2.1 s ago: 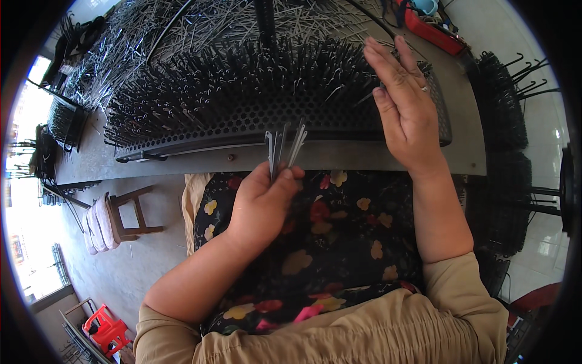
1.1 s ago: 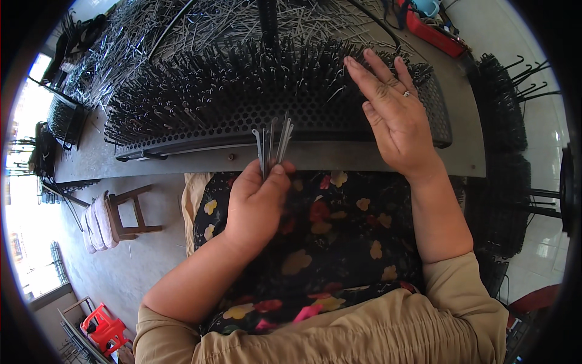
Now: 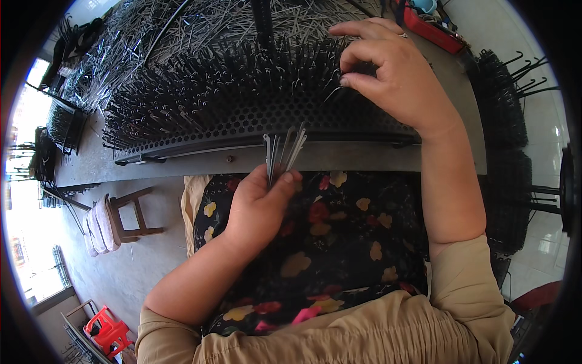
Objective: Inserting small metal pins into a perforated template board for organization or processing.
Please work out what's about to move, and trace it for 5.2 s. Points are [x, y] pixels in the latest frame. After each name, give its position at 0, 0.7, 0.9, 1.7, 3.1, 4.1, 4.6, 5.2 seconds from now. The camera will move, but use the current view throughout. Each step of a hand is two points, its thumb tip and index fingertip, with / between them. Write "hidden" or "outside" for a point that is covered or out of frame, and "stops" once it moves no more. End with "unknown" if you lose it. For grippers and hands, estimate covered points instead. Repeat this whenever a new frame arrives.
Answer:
bunch of metal pins: [282, 157] [281, 157] [280, 156] [280, 157] [280, 157] [300, 165] stops
dark metal pin: hidden hidden hidden hidden hidden [405, 90] [398, 91] [391, 91]
left hand: [289, 178]/[294, 180] [289, 178]/[294, 177] [289, 177]/[293, 178] [290, 176]/[293, 177] [287, 177]/[295, 178] [308, 187]/[318, 184] stops
right hand: [352, 74]/[358, 64] [349, 70]/[349, 67] [355, 74]/[354, 68] [351, 70]/[351, 66] [364, 86]/[359, 76] [417, 86]/[438, 68] [421, 87]/[428, 72] [419, 80]/[419, 67]

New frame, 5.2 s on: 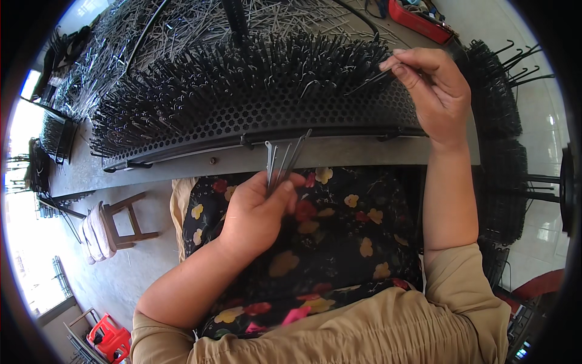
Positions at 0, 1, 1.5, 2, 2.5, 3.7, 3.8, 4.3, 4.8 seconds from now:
bunch of metal pins: [281, 164] [276, 163] [291, 164] [316, 159] [313, 163] [318, 167] [323, 166] [324, 163] [328, 167]
dark metal pin: hidden [293, 152] [313, 153] [346, 142] [389, 73] [397, 83] [396, 80] hidden hidden
left hand: [290, 185]/[299, 181] [285, 183]/[296, 181] [300, 181]/[315, 182] [323, 176]/[334, 177] [321, 182]/[330, 182] [324, 187]/[334, 187] stops
right hand: [399, 68]/[398, 54] [369, 75]/[359, 62] [339, 139]/[336, 127] [352, 140]/[352, 137] [392, 74]/[412, 57] [408, 74]/[424, 70] [407, 71]/[423, 68] [387, 88]/[388, 82] [427, 83]/[441, 75]

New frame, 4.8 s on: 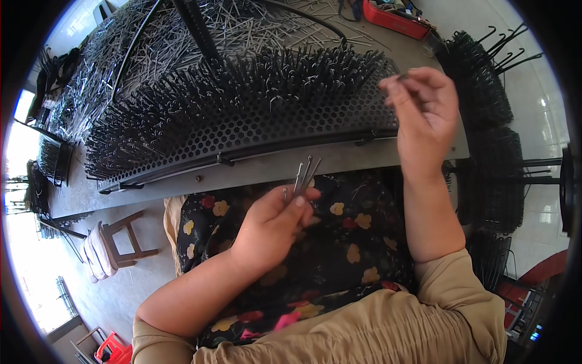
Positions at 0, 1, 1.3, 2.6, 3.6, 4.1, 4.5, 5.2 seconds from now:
bunch of metal pins: [304, 177] [308, 182] [309, 189] [226, 184] hidden hidden hidden hidden
thin metal pin: [306, 172] [311, 177] [387, 101] hidden hidden hidden hidden hidden
thin metal pin: [313, 174] [319, 178] [321, 185] [234, 106] hidden hidden hidden hidden
silver metal pin: [297, 179] [300, 183] [303, 187] [226, 178] [195, 168] hidden hidden hidden
hooked metal pin: [286, 195] [286, 200] [290, 200] [223, 198] [205, 197] [214, 194] [209, 193] hidden
left hand: [301, 200]/[315, 196] [305, 203]/[320, 201] [308, 205]/[320, 203] [239, 200]/[253, 201] [220, 201]/[234, 198] [229, 199]/[245, 195] [225, 200]/[233, 186] [240, 209]/[233, 187]
right hand: [395, 83]/[408, 72] [344, 143]/[343, 134] [402, 88]/[412, 74] [244, 87]/[253, 67] [193, 155]/[189, 137] [189, 113]/[174, 109] [201, 163]/[190, 155] [202, 96]/[192, 90]

